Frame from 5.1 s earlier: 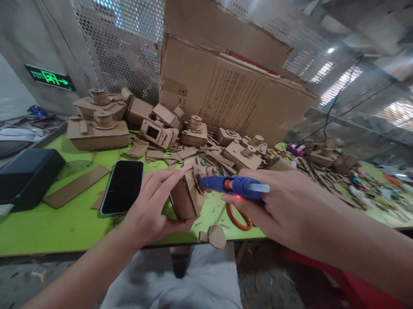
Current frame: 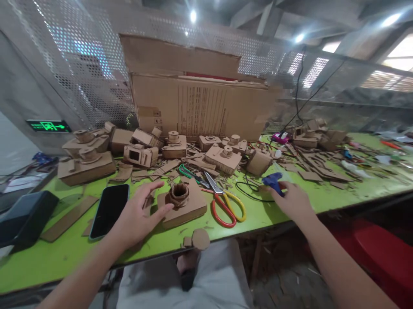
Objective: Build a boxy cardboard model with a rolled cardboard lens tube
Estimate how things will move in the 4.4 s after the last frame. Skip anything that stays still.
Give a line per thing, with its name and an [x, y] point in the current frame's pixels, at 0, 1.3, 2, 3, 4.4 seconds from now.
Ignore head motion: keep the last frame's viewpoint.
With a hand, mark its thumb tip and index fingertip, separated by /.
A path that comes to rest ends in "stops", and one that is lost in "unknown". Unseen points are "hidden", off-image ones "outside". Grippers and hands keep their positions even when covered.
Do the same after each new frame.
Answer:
blue hot glue gun: [272, 182] [258, 208] stops
left hand: [170, 203]/[163, 185] [178, 197]/[174, 189] [174, 202]/[174, 191] [176, 203]/[176, 192] [175, 204]/[170, 200]
right hand: [269, 187]/[274, 186] [199, 199]/[189, 193] [185, 202]/[181, 192] [185, 201]/[180, 196] [188, 199]/[186, 199]

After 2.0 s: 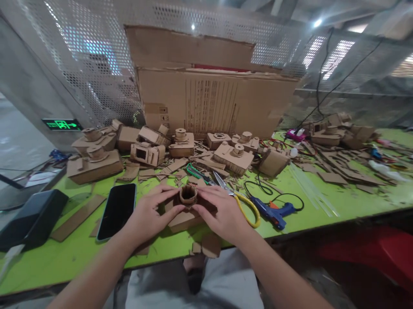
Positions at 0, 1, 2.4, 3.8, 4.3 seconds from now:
left hand: [182, 204]/[183, 192] [185, 205]/[184, 193] [183, 206]/[178, 202] [189, 205]/[177, 204] [190, 206]/[188, 192]
right hand: [194, 205]/[190, 193] [194, 204]/[189, 198] [197, 202]/[195, 201] stops

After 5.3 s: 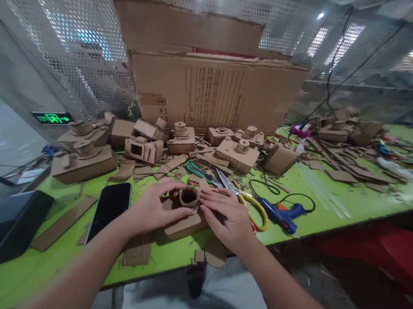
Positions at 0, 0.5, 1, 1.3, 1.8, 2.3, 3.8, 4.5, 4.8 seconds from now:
cardboard camera model with lens tube: [187, 211] [186, 213] [185, 213] [185, 213] [184, 214] [186, 216] [187, 200] [182, 190] [186, 196]
left hand: [190, 209]/[190, 193] [184, 204]/[186, 186] [187, 210]/[189, 188] [183, 207]/[188, 188] [175, 189]/[185, 191] [182, 214]/[186, 195] [180, 207]/[183, 181] [181, 208]/[180, 171] [181, 222]/[183, 175]
right hand: [203, 206]/[195, 205] [206, 205]/[196, 202] [205, 208]/[195, 204] [206, 208]/[196, 204] [198, 210]/[196, 195] [199, 213]/[194, 199] [203, 209]/[211, 179] [205, 208]/[208, 187] [207, 204]/[213, 181]

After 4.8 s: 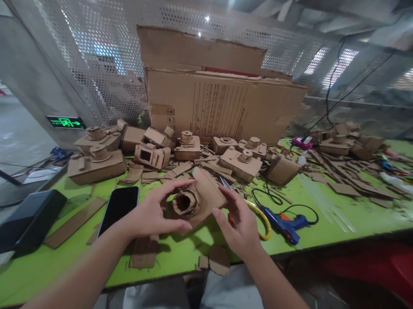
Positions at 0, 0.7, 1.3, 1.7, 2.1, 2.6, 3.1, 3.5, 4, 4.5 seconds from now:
cardboard camera model with lens tube: [194, 200] [200, 205] [194, 193] [199, 185] [198, 182] [193, 181] [175, 157] [161, 149] [144, 150] hidden
small cardboard disc: [219, 260] [219, 260] [219, 260] [219, 260] [219, 260] [219, 260] [219, 260] [219, 260] [219, 260] [220, 232]
left hand: [189, 224]/[192, 180] [187, 205]/[193, 189] [177, 184]/[179, 176] [180, 188]/[180, 173] [180, 188]/[179, 169] [179, 183]/[173, 165] [146, 157]/[158, 159] [124, 149]/[150, 154] [111, 153]/[147, 154] unknown
right hand: [214, 209]/[219, 188] [225, 208]/[227, 190] [215, 210]/[224, 192] [221, 206]/[233, 189] [216, 204]/[221, 186] [214, 204]/[213, 186] [212, 208]/[207, 198] [210, 212]/[203, 211] [209, 220]/[202, 220] [212, 226]/[208, 228]

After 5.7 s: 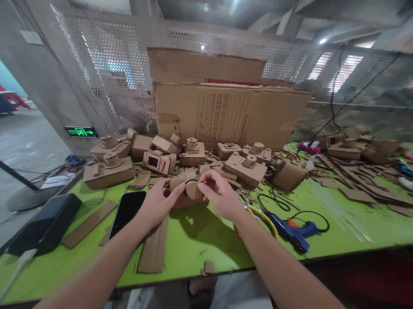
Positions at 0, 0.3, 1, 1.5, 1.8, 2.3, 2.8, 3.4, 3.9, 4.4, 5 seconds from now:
cardboard camera model with lens tube: [187, 189] [184, 186] [184, 180] [184, 178] [184, 178] [194, 174] stops
small cardboard disc: [193, 190] [192, 188] [190, 187] [191, 185] [191, 186] [196, 183] [190, 217] stops
curved rectangular cardboard piece: [140, 181] [140, 181] [140, 181] [140, 181] [140, 181] [140, 181] [139, 172] [138, 169] [148, 151] [182, 163] [186, 163]
left hand: [185, 183]/[178, 183] [184, 182]/[176, 183] [187, 192]/[173, 177] [187, 194]/[172, 175] [186, 191]/[172, 174] [164, 183]/[165, 177] [148, 186]/[143, 180] [148, 181]/[143, 177] [147, 153]/[147, 153] [180, 158]/[177, 158] [190, 168]/[183, 157]
right hand: [198, 183]/[201, 184] [198, 183]/[200, 182] [198, 185]/[192, 182] [196, 186]/[193, 185] [197, 187]/[193, 185] [201, 180]/[197, 177] [189, 209]/[187, 211] [190, 206]/[188, 207] [196, 172]/[192, 174] [194, 166]/[183, 160] [197, 159]/[186, 154]

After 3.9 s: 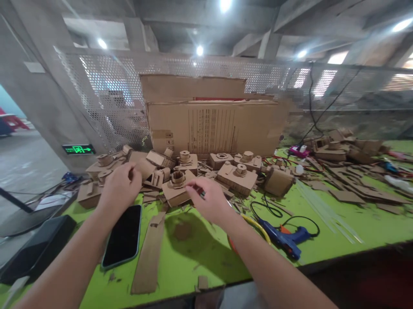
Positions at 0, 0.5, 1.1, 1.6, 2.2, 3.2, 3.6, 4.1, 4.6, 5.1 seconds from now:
curved rectangular cardboard piece: [142, 169] [174, 179] [177, 179] [176, 179] [180, 183] [181, 185] [179, 186] [178, 188] stops
left hand: [141, 171]/[141, 171] [172, 174]/[170, 173] [181, 182]/[176, 172] [178, 181]/[174, 171] [172, 179]/[174, 178] [175, 183]/[174, 191] [173, 182]/[172, 194] [175, 184]/[180, 190] [173, 180]/[181, 188] [177, 184]/[181, 189]
right hand: [187, 187]/[183, 189] [186, 181]/[176, 176] [189, 173]/[178, 170] [183, 177]/[178, 169] [176, 190]/[178, 174] [183, 176]/[185, 182] [182, 175]/[186, 181] [181, 179]/[184, 181] [179, 178]/[181, 186] [180, 176]/[185, 183]

